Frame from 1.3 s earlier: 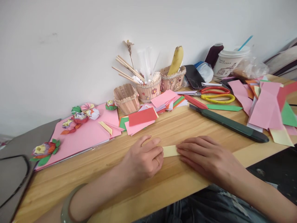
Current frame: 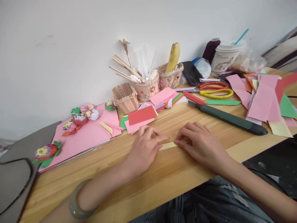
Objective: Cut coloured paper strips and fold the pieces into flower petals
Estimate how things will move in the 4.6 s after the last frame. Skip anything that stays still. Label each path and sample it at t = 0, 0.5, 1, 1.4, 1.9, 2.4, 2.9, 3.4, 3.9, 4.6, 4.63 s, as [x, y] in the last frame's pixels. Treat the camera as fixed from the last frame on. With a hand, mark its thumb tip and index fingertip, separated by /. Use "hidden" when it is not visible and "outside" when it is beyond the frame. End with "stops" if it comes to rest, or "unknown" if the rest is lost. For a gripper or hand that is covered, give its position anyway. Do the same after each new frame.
pale yellow folded paper strip: [168, 146] [173, 144] [173, 144] [166, 148] [180, 152] [177, 114] [122, 124] [116, 128] stops
red paper rectangle: [142, 115] [142, 115] [142, 115] [142, 115] [142, 115] [142, 115] [142, 115] [142, 115] [147, 113] [155, 128] [159, 131]
left hand: [159, 143]/[166, 142] [160, 148]/[165, 145] [162, 145]/[163, 149] [164, 148]/[165, 150] [164, 152]/[171, 154] [166, 148]/[164, 149] [171, 160]/[171, 158] [171, 160]/[171, 159] [171, 161]/[170, 160] [157, 139]/[159, 135] [157, 139]/[159, 135]
right hand: [178, 139]/[179, 141] [182, 138]/[183, 141] [184, 139]/[177, 136] [171, 148]/[168, 152] [196, 155]/[184, 157] [189, 120]/[191, 125] [139, 119]/[136, 120] [122, 133]/[122, 133] [153, 116]/[152, 119] [167, 128]/[163, 132] [170, 132]/[166, 136]

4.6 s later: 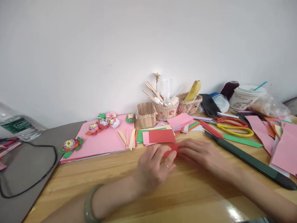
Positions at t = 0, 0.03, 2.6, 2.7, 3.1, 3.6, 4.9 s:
red paper rectangle: [171, 151] [174, 154] hidden hidden hidden [190, 173] [190, 171]
right hand: [183, 153]/[178, 156] [187, 158]/[180, 161] unknown

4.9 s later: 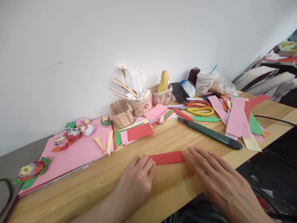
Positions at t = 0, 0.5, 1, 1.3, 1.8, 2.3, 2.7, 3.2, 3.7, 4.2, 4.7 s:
red paper rectangle: [167, 158] [166, 158] [166, 159] [167, 158] [156, 159] [159, 157] [163, 158] [161, 157] [161, 157] [164, 158] [166, 159]
left hand: [151, 168]/[153, 166] [147, 169]/[152, 164] [142, 168]/[150, 165] [148, 165]/[153, 150] [155, 164]/[161, 154] [150, 164]/[154, 146] [150, 168]/[152, 160] [149, 169]/[152, 163] [152, 183]/[157, 171] [152, 189]/[156, 174] [150, 187]/[154, 172]
right hand: [203, 174]/[183, 157] [195, 171]/[179, 164] [186, 164]/[180, 153] [178, 162]/[175, 158] [167, 179]/[156, 173] [167, 170]/[163, 172] [163, 170]/[162, 175] [163, 164]/[163, 171] [164, 164]/[164, 170] [166, 168]/[161, 172] [176, 181]/[161, 177]

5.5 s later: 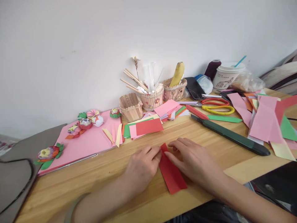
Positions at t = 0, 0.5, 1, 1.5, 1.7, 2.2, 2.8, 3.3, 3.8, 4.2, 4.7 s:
red paper rectangle: [172, 169] [174, 170] [173, 170] [172, 170] [172, 170] [174, 172] [174, 169] [171, 153] [169, 152] stops
left hand: [159, 155]/[161, 153] [159, 156]/[161, 154] [160, 154]/[160, 155] [161, 154]/[160, 157] [162, 154]/[160, 159] [162, 156]/[160, 159] [164, 155]/[162, 152] [165, 167]/[167, 168] [162, 169]/[163, 173] [161, 170]/[162, 175] [167, 169]/[167, 168]
right hand: [168, 152]/[171, 152] [172, 153]/[167, 151] [172, 158]/[166, 154] [171, 157]/[166, 155] [171, 157]/[167, 157] [172, 155]/[164, 153] [192, 175]/[183, 177] [178, 164]/[175, 167] [175, 157]/[179, 163] [175, 156]/[178, 162] [175, 156]/[177, 159]

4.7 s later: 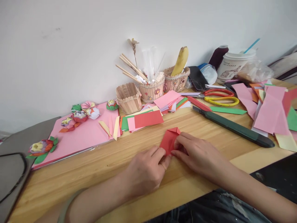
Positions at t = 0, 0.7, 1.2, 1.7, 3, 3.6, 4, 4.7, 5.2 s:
red paper rectangle: [169, 144] [174, 162] [178, 162] [178, 162] [176, 166] [177, 166] [176, 167] [174, 146] [173, 144]
left hand: [167, 162]/[167, 161] [162, 154]/[162, 153] [163, 157]/[167, 151] [163, 157]/[168, 151] [166, 154]/[164, 156] [165, 157]/[165, 156] [167, 156]/[168, 154] [165, 154]/[166, 151] [163, 150]/[165, 156]
right hand: [176, 149]/[178, 151] [173, 176]/[167, 167] [174, 143]/[176, 145] [176, 142]/[173, 136] [175, 154]/[172, 154] [175, 151]/[168, 151] [183, 153]/[172, 155] [188, 158]/[182, 152] [189, 149]/[186, 149]

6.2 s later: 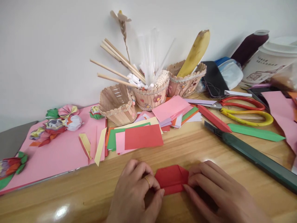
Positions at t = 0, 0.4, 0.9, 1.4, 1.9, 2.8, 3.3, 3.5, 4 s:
red paper rectangle: [171, 180] [171, 179] [171, 180] [173, 180] [172, 181] [170, 220] [177, 211] [179, 214] [178, 216]
left hand: [158, 184]/[158, 191] [155, 186]/[157, 189] [155, 186]/[155, 190] [164, 192]/[169, 192] unknown
right hand: [190, 182]/[191, 192] [189, 180]/[189, 189] [192, 182]/[190, 188] [210, 209]/[180, 190] [215, 221]/[185, 192] outside outside/[184, 200] [202, 220]/[183, 197] [200, 215]/[194, 213]

